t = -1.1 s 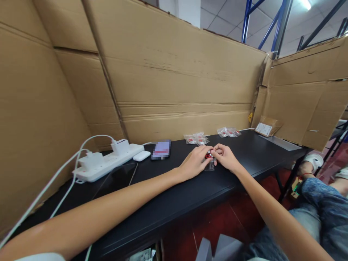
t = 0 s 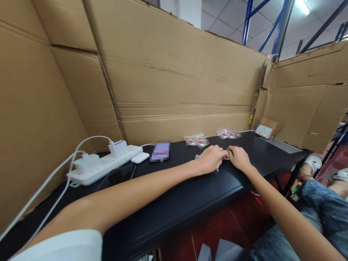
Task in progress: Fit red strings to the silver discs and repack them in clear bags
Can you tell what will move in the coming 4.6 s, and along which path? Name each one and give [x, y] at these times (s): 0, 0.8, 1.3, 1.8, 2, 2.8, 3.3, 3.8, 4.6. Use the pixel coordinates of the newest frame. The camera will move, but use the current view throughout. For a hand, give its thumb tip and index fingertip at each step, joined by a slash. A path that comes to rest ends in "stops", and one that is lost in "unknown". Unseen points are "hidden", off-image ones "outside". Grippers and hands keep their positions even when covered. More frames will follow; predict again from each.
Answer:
shiny silver disc cover: [227, 154] [228, 154] [218, 159] [219, 156] [220, 156] [214, 157] hidden hidden hidden
silver disc base: hidden [217, 159] [217, 162] [219, 160] [220, 160] [229, 154] [225, 155] stops
left hand: [222, 159]/[223, 161] [217, 158]/[218, 153] [218, 155]/[221, 157] [217, 156]/[220, 156] [217, 156]/[221, 156] [213, 156]/[213, 156] [218, 156]/[221, 155] [223, 161]/[230, 160] [223, 161]/[231, 160]
right hand: [229, 151]/[227, 153] [228, 149]/[227, 150] [219, 159]/[219, 161] [225, 158]/[225, 158] [225, 157]/[225, 158] [231, 155]/[230, 155] [229, 157]/[226, 158] stops

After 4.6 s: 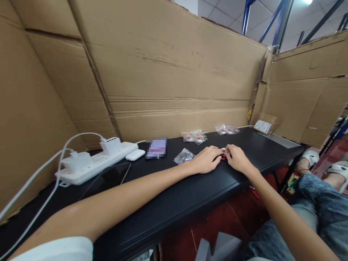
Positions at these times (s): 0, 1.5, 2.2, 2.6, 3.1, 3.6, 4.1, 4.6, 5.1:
shiny silver disc cover: hidden hidden [213, 153] [212, 153] [214, 150] [215, 147] stops
left hand: [222, 157]/[229, 156] [223, 159]/[228, 156] [214, 152]/[214, 150] [214, 152]/[213, 150] [215, 146]/[216, 147] [214, 147]/[215, 150] [214, 145]/[217, 151] stops
right hand: [227, 153]/[225, 154] [229, 145]/[230, 151] [228, 156]/[226, 157] [227, 155]/[225, 157] [227, 151]/[225, 151] [224, 149]/[218, 148] [219, 147]/[216, 147] [220, 148]/[217, 148] [219, 147]/[218, 149]

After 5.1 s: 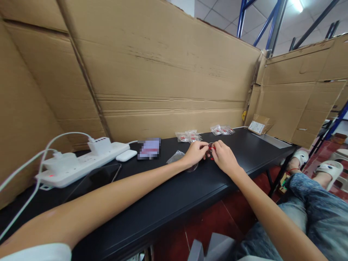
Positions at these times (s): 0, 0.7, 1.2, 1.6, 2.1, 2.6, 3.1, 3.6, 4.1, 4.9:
left hand: [208, 148]/[211, 153] [210, 148]/[213, 153] [211, 150]/[213, 152] [210, 151]/[212, 151] [209, 149]/[210, 150] [207, 146]/[208, 148] [207, 135]/[208, 140] [204, 133]/[206, 151] [207, 147]/[205, 151] [205, 149]/[207, 146]
right hand: [214, 148]/[213, 150] [214, 149]/[213, 150] [215, 148]/[212, 150] [214, 149]/[212, 152] [209, 152]/[209, 142] [208, 153]/[212, 145] [207, 153]/[211, 145] [206, 156]/[209, 147] [214, 153]/[213, 153] [218, 150]/[218, 152]

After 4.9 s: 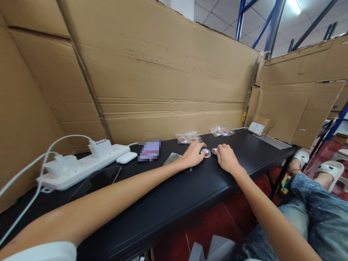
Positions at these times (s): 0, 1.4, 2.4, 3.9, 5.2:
left hand: [205, 151]/[207, 148] [211, 148]/[212, 152] [214, 154]/[212, 149] [212, 153]/[207, 151] [208, 151]/[208, 150]
right hand: [218, 151]/[218, 153] [214, 152]/[210, 151] [215, 152]/[211, 152] [209, 158]/[208, 148] [213, 154]/[209, 147]

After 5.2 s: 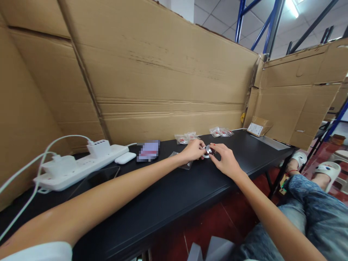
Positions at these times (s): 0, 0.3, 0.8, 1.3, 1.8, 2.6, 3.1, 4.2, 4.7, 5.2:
shiny silver disc cover: [207, 151] [209, 150] [210, 151] [211, 153] [214, 151] [215, 152] [215, 153] [193, 166] [204, 164] [210, 161]
left hand: [207, 152]/[207, 151] [209, 149]/[211, 149] [213, 149]/[213, 151] [213, 151]/[213, 152] [215, 152]/[216, 152] [217, 151]/[218, 152] [216, 152]/[218, 153] [193, 136]/[200, 143] [193, 128]/[199, 133] [215, 119]/[214, 123]
right hand: [212, 155]/[208, 147] [211, 155]/[206, 148] [214, 151]/[208, 146] [215, 150]/[210, 146] [218, 151]/[217, 151] [216, 151]/[216, 149] [217, 153]/[220, 148] [197, 164]/[202, 160] [204, 161]/[209, 160] [212, 159]/[216, 157]

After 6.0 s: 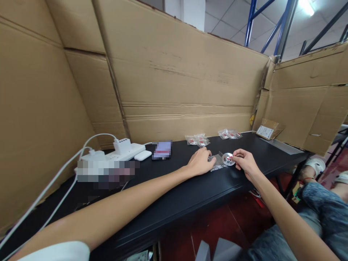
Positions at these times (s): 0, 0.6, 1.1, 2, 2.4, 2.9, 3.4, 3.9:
clear plastic bag: [217, 162] [214, 157] [214, 155] [219, 159] [219, 159] [221, 158] [229, 155] [229, 151]
left hand: [215, 158]/[212, 158] [215, 152]/[213, 152] [216, 149]/[213, 150] [227, 160]/[224, 155] [227, 159]/[223, 155] [225, 152]/[224, 151] [232, 151]/[230, 151] [231, 149]/[228, 149]
right hand: [230, 157]/[234, 156] [230, 155]/[233, 154] [231, 153]/[236, 153] [228, 158]/[230, 157] [228, 155]/[226, 157] [228, 155]/[230, 158] [235, 150]/[238, 151] [234, 149]/[236, 152]

